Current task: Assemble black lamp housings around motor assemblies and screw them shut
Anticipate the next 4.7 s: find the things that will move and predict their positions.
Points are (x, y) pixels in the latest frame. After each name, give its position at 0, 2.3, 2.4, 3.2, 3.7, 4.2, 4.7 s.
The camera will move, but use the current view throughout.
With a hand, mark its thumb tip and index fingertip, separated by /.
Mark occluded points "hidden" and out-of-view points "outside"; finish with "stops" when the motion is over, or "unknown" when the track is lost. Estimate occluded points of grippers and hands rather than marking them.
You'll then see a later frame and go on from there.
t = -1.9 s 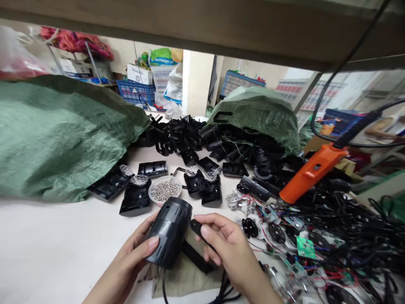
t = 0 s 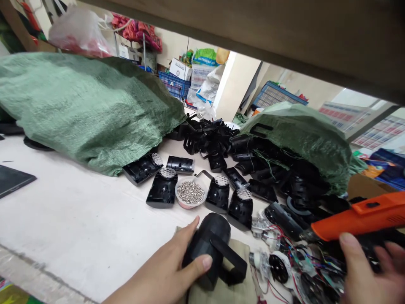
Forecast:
black cylindrical lamp housing with cord: (208, 249) (190, 229) (190, 229) (210, 245) (209, 248) (210, 247) (205, 244)
black U-shaped mounting bracket: (230, 260) hidden hidden (221, 224) (221, 226) (223, 217) (216, 240)
orange electric screwdriver: (361, 216) hidden (304, 284) (286, 188) (293, 192) (280, 224) (324, 276)
left hand: (207, 255)/(198, 219) (187, 279)/(207, 249) (186, 280)/(201, 243) (208, 284)/(210, 232) (208, 281)/(212, 233) (212, 279)/(213, 233) (208, 264)/(204, 220)

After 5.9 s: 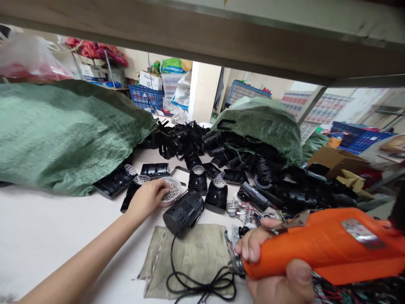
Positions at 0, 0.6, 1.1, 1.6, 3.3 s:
black cylindrical lamp housing with cord: (184, 213) (184, 213) (184, 213) (189, 218) (192, 243)
orange electric screwdriver: (316, 247) (314, 253) (312, 260) (340, 273) (349, 270)
small silver screw: hidden (200, 261) (201, 267) (229, 266) (242, 263)
left hand: (171, 188)/(169, 191) (203, 253)/(199, 260) (204, 260)/(205, 263) (188, 227)/(187, 203) (179, 234)/(215, 230)

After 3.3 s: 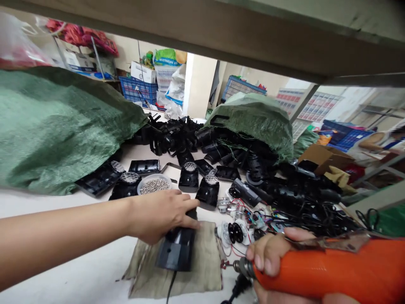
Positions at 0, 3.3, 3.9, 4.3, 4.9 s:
left hand: (166, 233)/(203, 228) outside unknown

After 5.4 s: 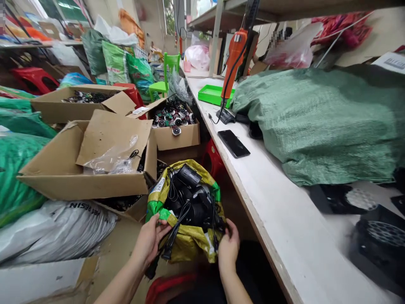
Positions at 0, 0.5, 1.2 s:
right hand: (223, 220)/(225, 217) (220, 226)/(220, 225) (217, 233)/(212, 233)

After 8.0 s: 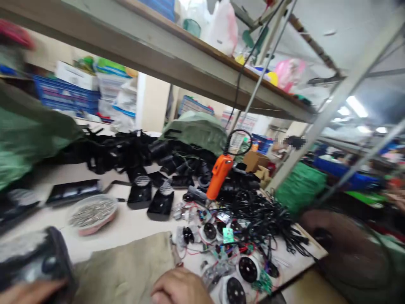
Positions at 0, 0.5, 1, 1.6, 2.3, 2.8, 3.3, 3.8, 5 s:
wired motor assembly with black disc: hidden hidden (228, 202) (249, 205) (175, 252) (141, 257) (145, 255) (147, 254) (146, 251)
right hand: (153, 302)/(148, 296) (239, 205)/(235, 201) (268, 179)/(265, 178) (288, 174)/(284, 171) (196, 247)/(176, 213) (151, 249)/(141, 244) (150, 251)/(141, 248) (151, 252)/(142, 253) (149, 249)/(143, 251)

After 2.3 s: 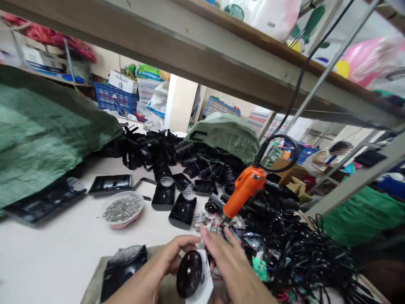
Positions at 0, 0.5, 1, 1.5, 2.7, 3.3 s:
wired motor assembly with black disc: (194, 274) (158, 270) (162, 267) (164, 267) (164, 262) (167, 266)
left hand: (189, 285)/(197, 246) (133, 276)/(157, 252) (142, 289)/(147, 241) (144, 280)/(145, 239) (142, 273)/(140, 235) (144, 284)/(144, 235)
right hand: (222, 284)/(201, 236) (169, 273)/(160, 264) (169, 274)/(160, 270) (170, 276)/(160, 276) (167, 271)/(161, 271) (178, 275)/(165, 274)

